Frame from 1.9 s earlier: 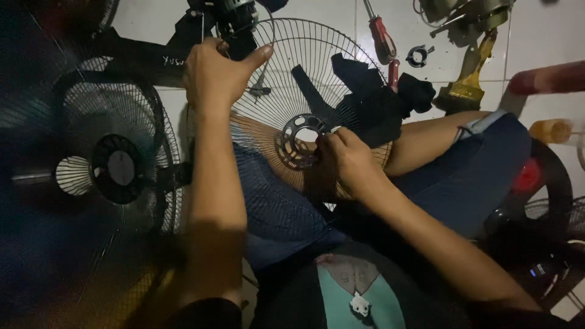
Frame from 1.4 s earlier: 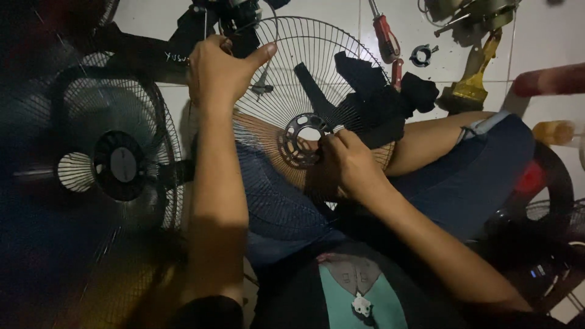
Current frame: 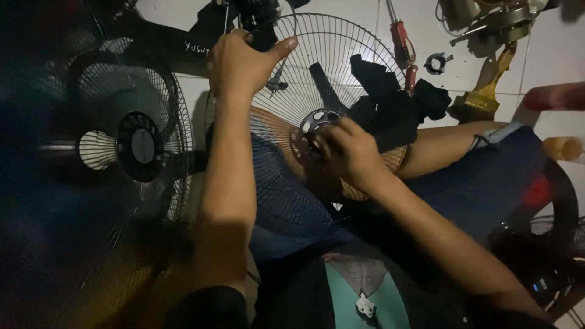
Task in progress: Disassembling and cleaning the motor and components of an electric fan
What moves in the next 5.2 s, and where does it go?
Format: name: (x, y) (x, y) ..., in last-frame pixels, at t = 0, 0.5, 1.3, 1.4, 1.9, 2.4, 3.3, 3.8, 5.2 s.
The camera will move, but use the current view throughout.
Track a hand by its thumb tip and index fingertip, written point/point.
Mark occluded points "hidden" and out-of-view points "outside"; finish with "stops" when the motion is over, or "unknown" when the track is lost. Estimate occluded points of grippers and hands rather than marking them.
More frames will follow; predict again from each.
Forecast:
red-handled knife: (410, 82) (410, 82) (410, 82) (410, 82) (441, 85) (476, 89) (359, 156) (350, 149) (355, 153)
small black cleaning rag: (315, 141) (310, 146) (308, 137) (310, 136) (315, 141) (315, 141) (317, 146) (311, 129) (311, 134)
left hand: (294, 41)/(252, 37) (294, 41)/(254, 36) (293, 45)/(258, 45) (289, 46)/(250, 40) (294, 41)/(267, 47) (295, 39)/(262, 47) (294, 40)/(255, 42) stops
right hand: (321, 142)/(322, 131) (314, 142)/(303, 134) (313, 140)/(311, 133) (323, 137)/(326, 128) (407, 86)/(413, 82) (511, 48)/(501, 74) (357, 161)/(359, 157) (349, 155)/(350, 150) (347, 153)/(347, 152)

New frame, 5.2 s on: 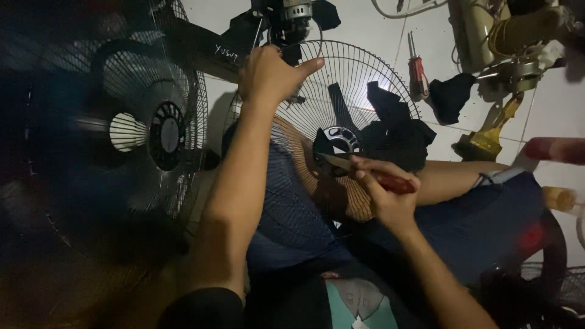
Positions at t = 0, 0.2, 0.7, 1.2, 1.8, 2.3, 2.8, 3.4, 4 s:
red-handled knife: (366, 173) (366, 160) (366, 156) (365, 165) (365, 172) (378, 163) (442, 176) (370, 162) (377, 172)
small black cleaning rag: (324, 149) (329, 153) (326, 144) (324, 148) (327, 159) (328, 162) (330, 163) (342, 165) (342, 175)
right hand: (358, 172)/(358, 171) (362, 157)/(363, 157) (364, 152)/(365, 152) (364, 162)/(362, 161) (361, 172)/(361, 170) (381, 166)/(369, 164) (443, 173)/(433, 170) (355, 167)/(353, 165) (359, 184)/(359, 179)

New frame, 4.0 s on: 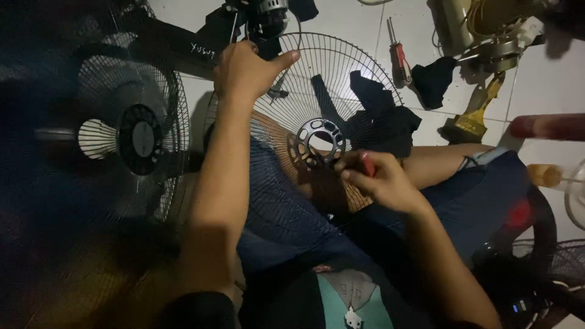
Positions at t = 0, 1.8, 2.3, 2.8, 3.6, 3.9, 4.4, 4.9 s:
red-handled knife: (362, 162) (435, 138) (350, 151) (353, 153) (349, 158) (354, 151) (368, 155) (359, 155)
small black cleaning rag: (327, 167) (313, 137) (311, 139) (310, 139) (315, 137) (316, 136) (325, 136) (325, 136)
left hand: (298, 53)/(258, 49) (297, 51)/(257, 51) (299, 52)/(257, 51) (298, 51)/(256, 48) (298, 55)/(263, 61) (299, 52)/(262, 60) (299, 51)/(265, 55) (298, 52)/(257, 50)
right hand: (344, 175)/(344, 170) (461, 116)/(420, 112) (335, 149)/(341, 142) (341, 148)/(346, 142) (341, 166)/(341, 143) (340, 162)/(345, 145) (376, 166)/(365, 142) (350, 149)/(353, 139)

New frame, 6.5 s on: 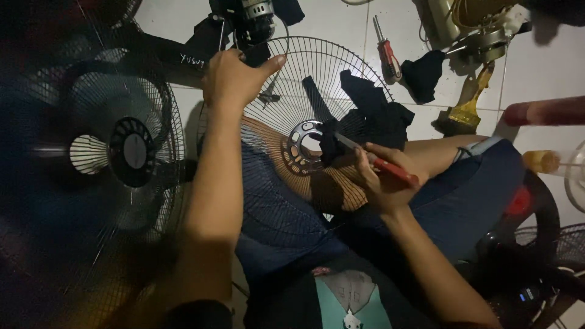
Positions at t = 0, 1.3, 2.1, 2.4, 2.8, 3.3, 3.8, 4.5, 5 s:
red-handled knife: (373, 159) (386, 156) (331, 107) (332, 96) (341, 110) (349, 119) (366, 127) (356, 128) (347, 133)
small black cleaning rag: (330, 143) (335, 149) (330, 152) (333, 157) (333, 164) (334, 165) (332, 168) stops
right hand: (406, 178)/(367, 148) (371, 152)/(373, 137) (319, 122)/(327, 105) (317, 110)/(326, 102) (324, 115)/(333, 121) (334, 130)/(343, 133) (348, 129)/(357, 137) (337, 146)/(342, 149) (326, 145)/(338, 147)

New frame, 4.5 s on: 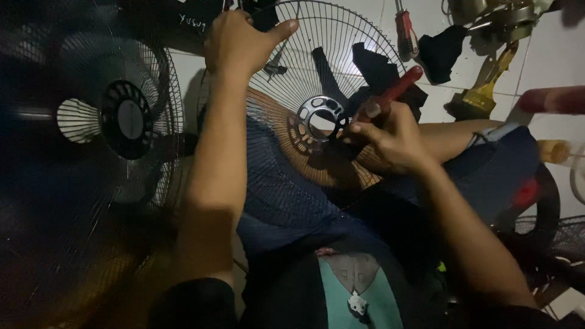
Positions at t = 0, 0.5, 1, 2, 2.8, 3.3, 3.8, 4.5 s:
red-handled knife: (373, 106) (362, 111) (360, 109) (350, 105) (429, 107) (340, 146) (307, 127) (431, 120)
small black cleaning rag: (340, 149) (338, 149) (335, 151) (315, 139) (336, 155) (328, 155) (345, 149) (372, 140)
left hand: (295, 26)/(254, 25) (295, 26)/(258, 33) (295, 27)/(251, 25) (295, 26)/(260, 30) (296, 26)/(255, 29) (295, 25)/(253, 27) (294, 26)/(249, 24) (295, 25)/(263, 33)
right hand: (350, 125)/(356, 129) (338, 123)/(351, 126) (337, 122)/(348, 126) (326, 113)/(334, 120) (399, 108)/(402, 108) (331, 160)/(334, 144) (318, 139)/(323, 138) (381, 136)/(385, 133)

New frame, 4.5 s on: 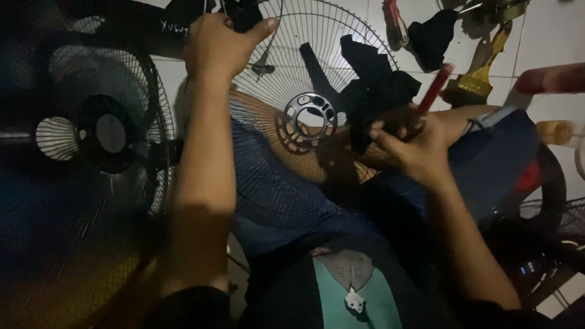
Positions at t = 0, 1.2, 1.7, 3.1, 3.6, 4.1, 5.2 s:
red-handled knife: (420, 111) (374, 108) (316, 129) (323, 111) (315, 99) (404, 44) (297, 103)
small black cleaning rag: (362, 135) (352, 132) hidden hidden (306, 121) (342, 101) hidden
right hand: (370, 131)/(375, 127) (354, 135)/(364, 130) (324, 143)/(329, 135) (328, 112)/(339, 117) (324, 114)/(329, 110) (352, 85)/(378, 77) (307, 114)/(314, 108)

